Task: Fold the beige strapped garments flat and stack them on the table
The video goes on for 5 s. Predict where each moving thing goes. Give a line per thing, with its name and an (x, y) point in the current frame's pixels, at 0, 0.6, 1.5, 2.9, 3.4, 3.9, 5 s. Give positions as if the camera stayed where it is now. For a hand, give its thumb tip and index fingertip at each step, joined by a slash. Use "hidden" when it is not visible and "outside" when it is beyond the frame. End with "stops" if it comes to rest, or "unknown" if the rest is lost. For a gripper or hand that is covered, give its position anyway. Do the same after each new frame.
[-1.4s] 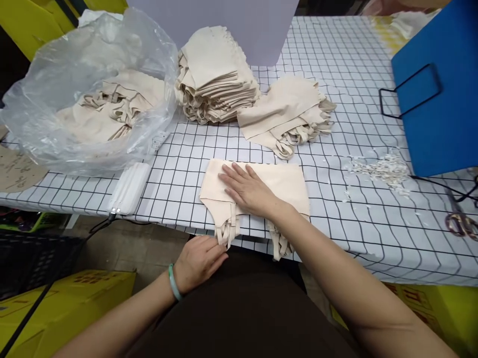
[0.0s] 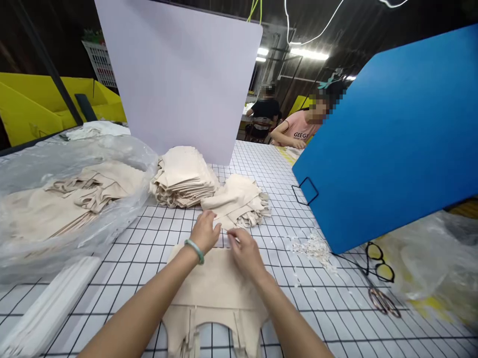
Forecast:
beige strapped garment: (235, 197) (234, 197) (268, 198) (222, 280) (217, 282) (221, 285) (217, 292)
left hand: (216, 223)/(218, 218) (224, 203)/(225, 199) (189, 199)/(189, 192) (194, 265)/(197, 248) (202, 316)/(200, 301) outside (223, 263)/(221, 243)
right hand: (230, 235)/(224, 234) (244, 184)/(243, 183) (342, 189)/(340, 184) (248, 268)/(247, 247) (230, 269)/(230, 246) (184, 289)/(179, 264) (228, 271)/(225, 252)

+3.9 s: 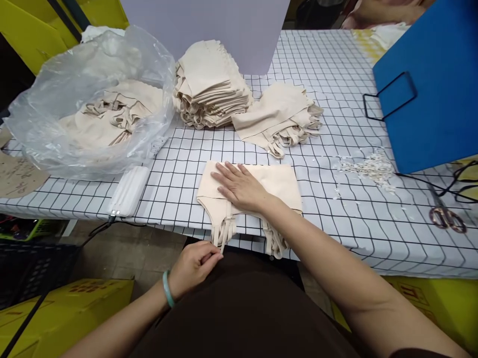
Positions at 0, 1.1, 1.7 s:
beige strapped garment: (275, 111) (275, 111) (273, 99)
left hand: (220, 252)/(221, 257) (254, 173)/(253, 157) (253, 128)/(253, 126)
right hand: (218, 189)/(211, 174) (260, 180)/(256, 165) (282, 89)/(282, 91)

